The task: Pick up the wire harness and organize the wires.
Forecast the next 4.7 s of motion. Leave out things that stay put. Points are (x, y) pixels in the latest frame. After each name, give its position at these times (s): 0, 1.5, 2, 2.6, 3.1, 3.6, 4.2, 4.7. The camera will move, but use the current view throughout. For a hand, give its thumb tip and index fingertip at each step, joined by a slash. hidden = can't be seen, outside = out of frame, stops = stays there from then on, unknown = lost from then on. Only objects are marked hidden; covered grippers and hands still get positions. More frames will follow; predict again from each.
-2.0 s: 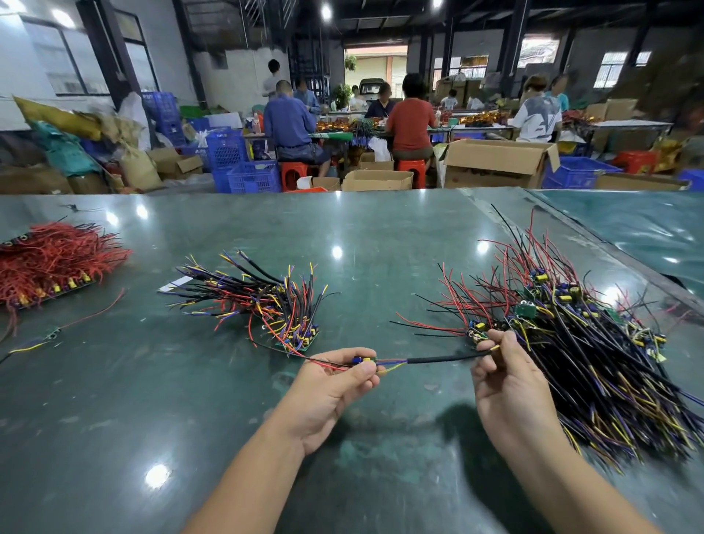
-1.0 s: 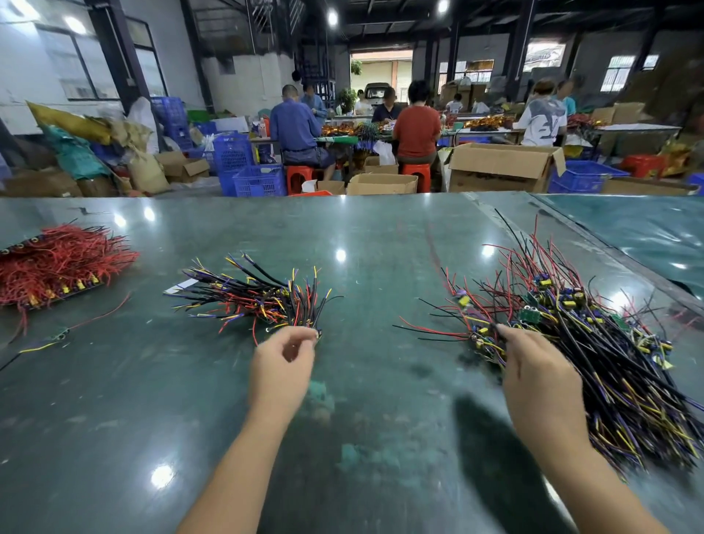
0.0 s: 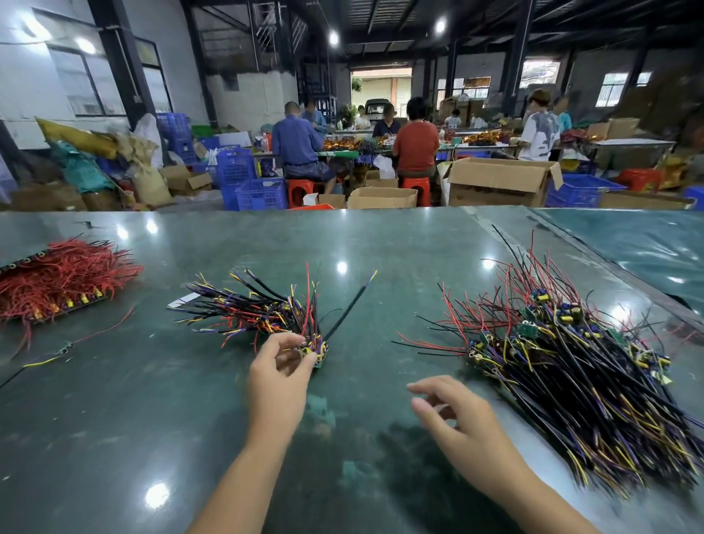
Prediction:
wire harness with small circuit board: (321, 341) (411, 405) (418, 415) (410, 412) (407, 401) (406, 388) stops
left hand: (313, 358)/(305, 345) (399, 392)/(408, 399) (325, 354)/(339, 362) (393, 398)/(405, 391) (395, 408)/(395, 402) (389, 387)/(394, 383) (402, 398)/(406, 391) (397, 395)/(399, 380)
right hand: (410, 403)/(403, 396) (396, 418)/(401, 417) (398, 431)/(407, 425) (395, 426)/(395, 420) (413, 408)/(409, 404) (418, 399)/(419, 392) (416, 396)/(424, 389) (428, 386)/(430, 381)

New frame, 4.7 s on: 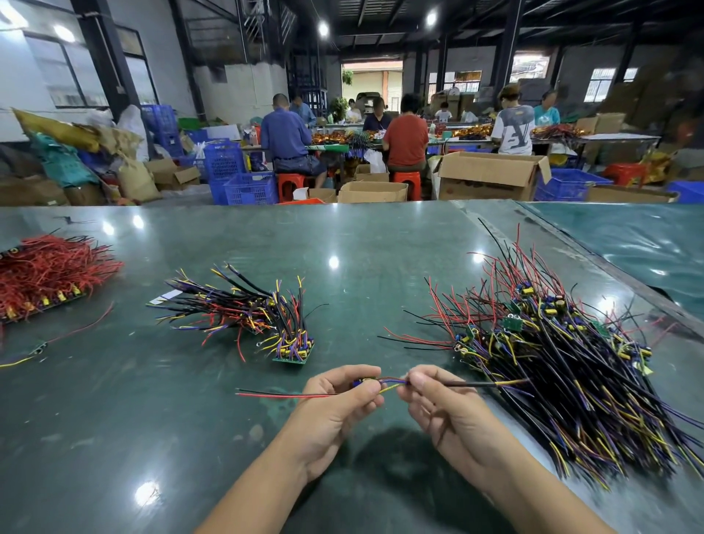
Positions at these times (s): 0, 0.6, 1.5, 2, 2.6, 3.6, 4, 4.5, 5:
wire harness with small circuit board: (387, 383) (365, 367) (362, 373) (480, 345) hidden hidden hidden hidden hidden
bunch of wire harnesses on joined boards: (290, 333) (290, 333) (290, 333) (290, 333) (308, 342) (416, 348) (427, 376) (437, 385) (431, 377)
left hand: (380, 390)/(382, 375) (351, 375)/(355, 364) (336, 354)/(347, 353) (294, 359)/(279, 327) (320, 371)/(298, 367) (383, 401)/(385, 382) (382, 412)/(385, 397) (380, 411)/(387, 388) (380, 394)/(385, 377)
right hand: (411, 381)/(413, 375) (467, 347)/(449, 346) (396, 396)/(385, 386) (493, 377)/(493, 354) (423, 397)/(410, 385) (396, 383)/(386, 379) (383, 414)/(377, 391) (394, 417)/(378, 394) (393, 405)/(379, 380)

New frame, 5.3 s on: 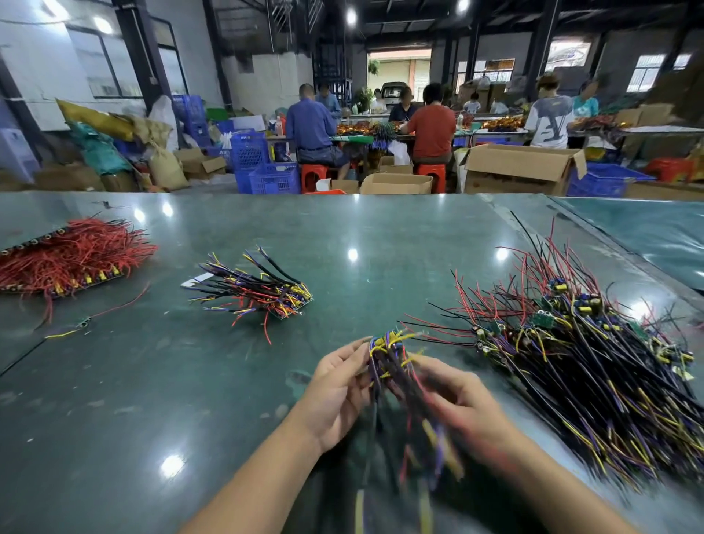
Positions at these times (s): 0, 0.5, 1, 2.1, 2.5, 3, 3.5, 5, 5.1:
bunch of wire harnesses on joined boards: (400, 402) (411, 444) (416, 444) (410, 427) (368, 322) (327, 301) stops
wire harness with small circuit board: hidden hidden hidden (292, 333) (278, 315) (319, 314) (383, 333) (396, 362) (402, 366)
wire harness with small circuit board: hidden hidden hidden (293, 373) (268, 367) (326, 337) (420, 340) (304, 335) (304, 335)
left hand: (373, 349)/(390, 342) (407, 381)/(409, 379) (399, 374)/(415, 374) (264, 318)/(266, 320) (230, 302)/(227, 297) (286, 319)/(284, 310) (382, 369)/(376, 362) (395, 381)/(403, 376) (393, 381)/(403, 377)
right hand: (410, 388)/(396, 361) (412, 389)/(403, 384) (416, 387)/(399, 384) (410, 365)/(403, 370) (397, 290)/(397, 290) (425, 332)/(411, 336) (388, 375)/(382, 358) (392, 380)/(393, 372) (391, 373)/(389, 382)

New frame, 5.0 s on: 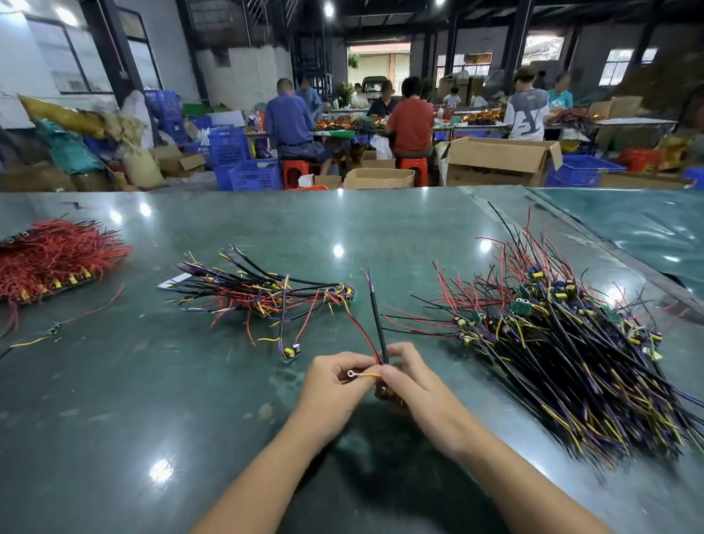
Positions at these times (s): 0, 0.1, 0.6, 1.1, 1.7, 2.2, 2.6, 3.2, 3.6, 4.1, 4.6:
wire harness with small circuit board: (380, 355) (386, 358) (387, 356) (387, 373) (392, 368) (387, 368) (386, 368) (368, 352) (366, 347) (364, 350) (353, 344)
left hand: (379, 373)/(386, 368) (376, 374)/(387, 369) (368, 356)/(364, 349) (344, 338)/(354, 342) (357, 341)/(365, 332) (368, 355)/(366, 356) (385, 367)/(385, 373) (364, 358)/(364, 347) (358, 354)/(351, 341) (358, 351)/(354, 343) (342, 347)/(340, 336)
right hand: (375, 372)/(376, 365) (374, 365)/(373, 375) (399, 347)/(389, 356) (363, 373)/(387, 383) (371, 366)/(394, 383) (390, 364)/(387, 372) (391, 363)/(394, 364) (414, 341)/(407, 345) (414, 344)/(408, 340) (404, 352)/(399, 348) (466, 321)/(438, 329)

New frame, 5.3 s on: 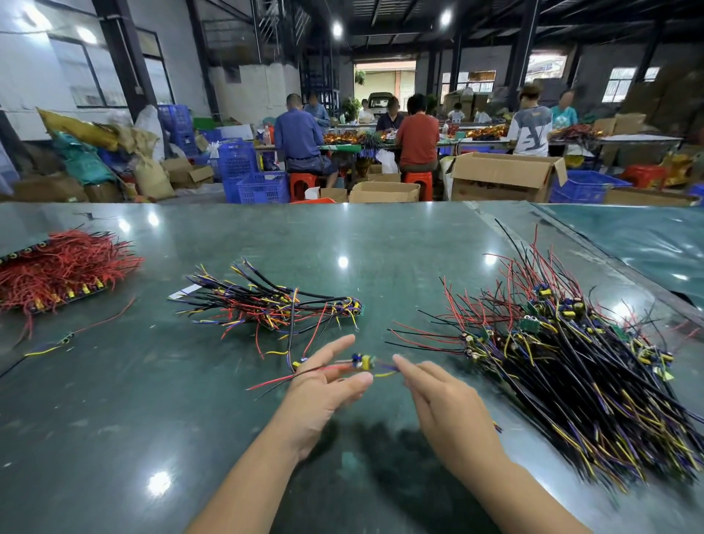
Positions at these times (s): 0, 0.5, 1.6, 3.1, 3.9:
wire harness with small circuit board: (381, 367) (488, 342) hidden hidden hidden
wire harness with small circuit board: (294, 344) (297, 348) (396, 363) (391, 375) (417, 358)
left hand: (367, 378)/(360, 339) (289, 353)/(298, 339) (394, 397)/(400, 397) (367, 382)/(382, 381) (309, 336)/(337, 343)
right hand: (408, 381)/(389, 350) (495, 350)/(496, 323) (398, 370)/(380, 372) (392, 379)/(385, 375) (414, 361)/(405, 360)

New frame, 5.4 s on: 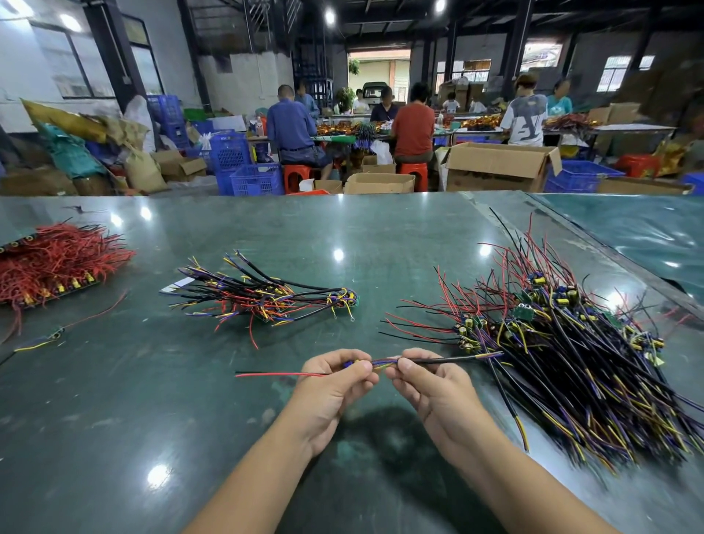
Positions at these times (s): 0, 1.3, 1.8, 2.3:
wire harness with small circuit board: (380, 363) (356, 355) (381, 351) (492, 334)
left hand: (372, 368)/(371, 361) (346, 354)/(331, 336) (352, 357)/(344, 325) (289, 339)/(292, 327)
right hand: (396, 364)/(402, 354) (434, 341)/(430, 308) (409, 358)/(414, 354) (514, 331)/(527, 332)

